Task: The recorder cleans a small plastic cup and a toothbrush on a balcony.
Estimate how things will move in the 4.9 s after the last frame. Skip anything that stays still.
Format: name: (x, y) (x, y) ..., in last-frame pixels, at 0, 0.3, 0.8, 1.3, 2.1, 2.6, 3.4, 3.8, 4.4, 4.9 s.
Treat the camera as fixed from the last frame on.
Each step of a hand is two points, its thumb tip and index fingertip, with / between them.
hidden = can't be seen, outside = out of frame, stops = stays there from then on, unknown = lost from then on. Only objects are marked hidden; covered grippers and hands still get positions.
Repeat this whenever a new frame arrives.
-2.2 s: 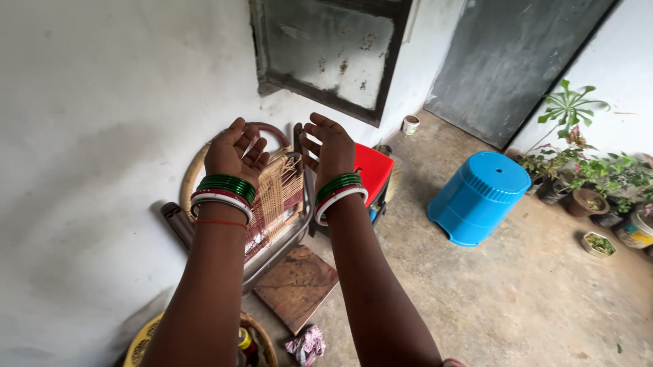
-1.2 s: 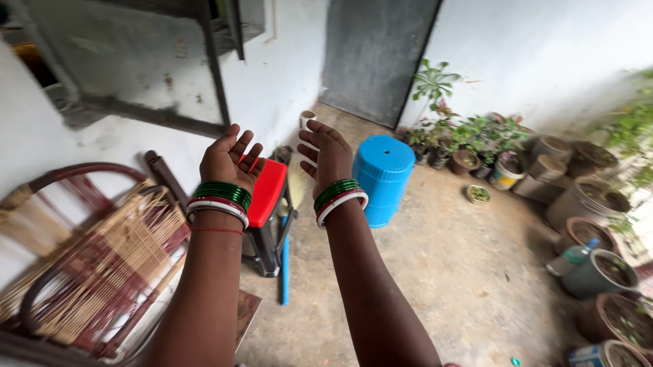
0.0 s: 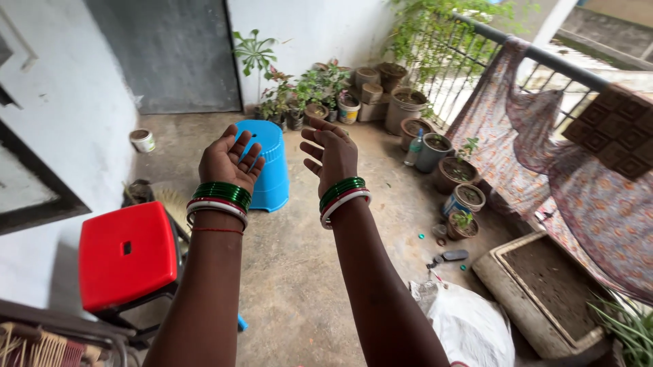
left hand: (229, 139)/(235, 128) (259, 133)/(265, 123) (334, 101)/(339, 92) (408, 93)/(412, 86) (457, 85)/(463, 80) (452, 73)/(459, 71) (435, 72)/(443, 69) (435, 69)/(442, 66) (468, 63)/(472, 60) (504, 70)/(510, 68)
right hand: (319, 132)/(312, 119) (346, 128)/(339, 116) (395, 97)/(387, 87) (449, 92)/(443, 83) (491, 89)/(488, 81) (478, 78)/(479, 72) (457, 75)/(458, 71) (458, 72)/(459, 67) (492, 66)/(490, 61) (527, 71)/(528, 68)

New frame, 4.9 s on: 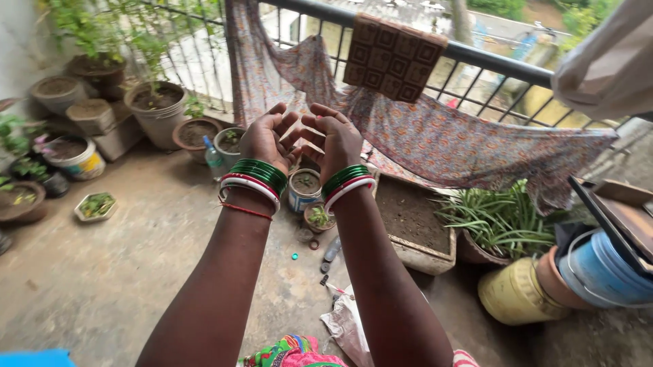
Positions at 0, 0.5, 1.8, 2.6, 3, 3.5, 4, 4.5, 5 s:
left hand: (276, 117)/(281, 105) (274, 78)/(285, 70) (295, 58)/(307, 54) (362, 56)/(372, 53) (371, 47)/(383, 44) (359, 56)/(373, 55) (391, 77)/(406, 77) (406, 97)/(418, 101) (381, 128)/(388, 135)
right hand: (320, 119)/(314, 107) (314, 88)/(311, 74) (324, 63)/(324, 53) (393, 58)/(391, 51) (389, 47)/(392, 42) (373, 56)/(379, 52) (407, 85)/(413, 79) (420, 109)/(424, 104) (389, 141)/(391, 138)

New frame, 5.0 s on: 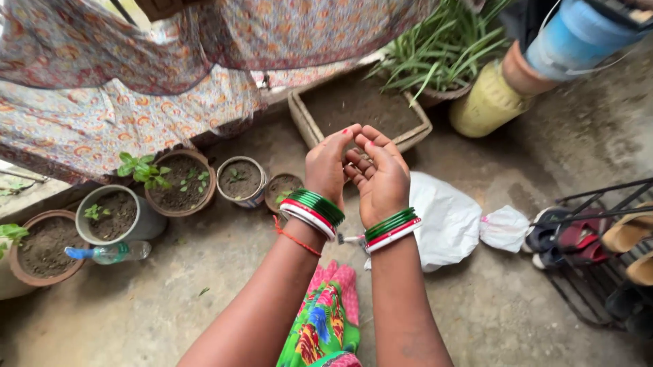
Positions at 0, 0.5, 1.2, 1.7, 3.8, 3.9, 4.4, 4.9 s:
left hand: (344, 133)/(357, 128) (313, 160)/(320, 161) (301, 189)/(303, 186) (296, 215)/(300, 216) (283, 220)/(285, 223) (283, 222)/(285, 225) (282, 215)/(282, 218) (279, 224)/(282, 227)
right hand: (375, 145)/(367, 130) (331, 167)/(328, 158) (321, 195)/(319, 189) (308, 220)/(307, 216) (290, 222)/(291, 223) (290, 222)/(291, 223) (287, 219)/(288, 215) (289, 228)/(290, 223)

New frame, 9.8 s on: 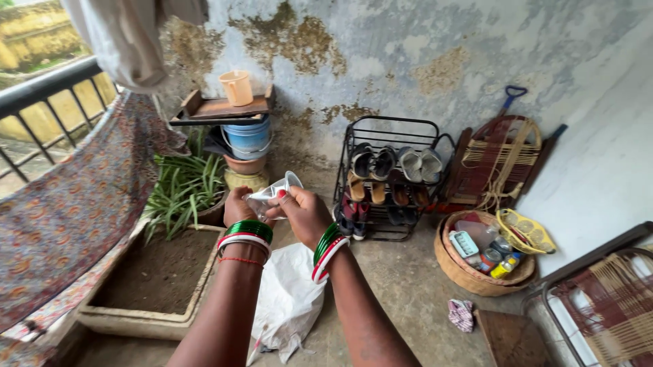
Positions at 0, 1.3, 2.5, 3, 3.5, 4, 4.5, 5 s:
small clear plastic cup: (271, 198) (434, 190) (427, 189) (441, 182) (467, 169) (541, 170) (555, 171) (554, 160)
left hand: (242, 185)/(250, 189) (399, 166)/(401, 174) (416, 162)/(419, 169) (433, 155)/(433, 163) (449, 148)/(448, 156) (524, 161)/(529, 172) (558, 154)/(558, 166) (553, 146)/(553, 160)
right hand: (280, 192)/(271, 201) (433, 194)/(415, 191) (415, 168)/(408, 167) (438, 164)/(430, 161) (468, 170)/(464, 164) (545, 162)/(588, 153) (564, 170)/(576, 161) (574, 165)/(576, 160)

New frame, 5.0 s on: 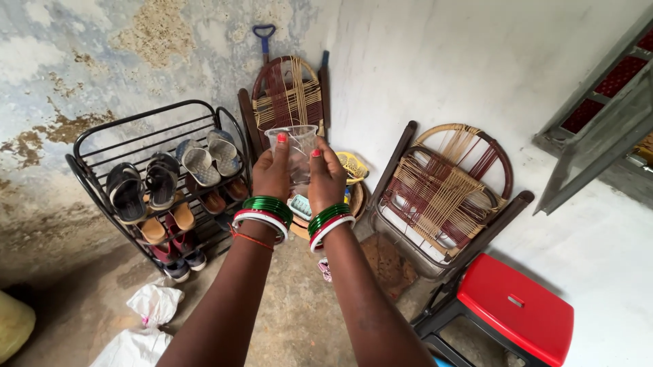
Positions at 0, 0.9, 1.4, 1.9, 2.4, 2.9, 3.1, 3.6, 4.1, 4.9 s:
small clear plastic cup: (295, 152) (252, 127) (258, 120) (269, 87) (308, 83) (317, 81) (320, 76) (309, 58) (307, 57) (325, 43)
left hand: (282, 137)/(294, 151) (237, 111)/(254, 121) (247, 108)/(254, 108) (252, 70)/(271, 76) (296, 74)/(302, 68) (304, 63)/(314, 72) (309, 57)/(317, 66) (300, 38)/(308, 51) (299, 40)/(305, 53) (317, 29)/(321, 39)
right hand: (316, 150)/(318, 138) (245, 133)/(271, 112) (257, 127)/(268, 111) (289, 84)/(285, 87) (322, 72)/(314, 81) (331, 67)/(322, 77) (332, 64)/(330, 75) (319, 46)/(321, 59) (315, 42)/(317, 60) (332, 29)/(334, 45)

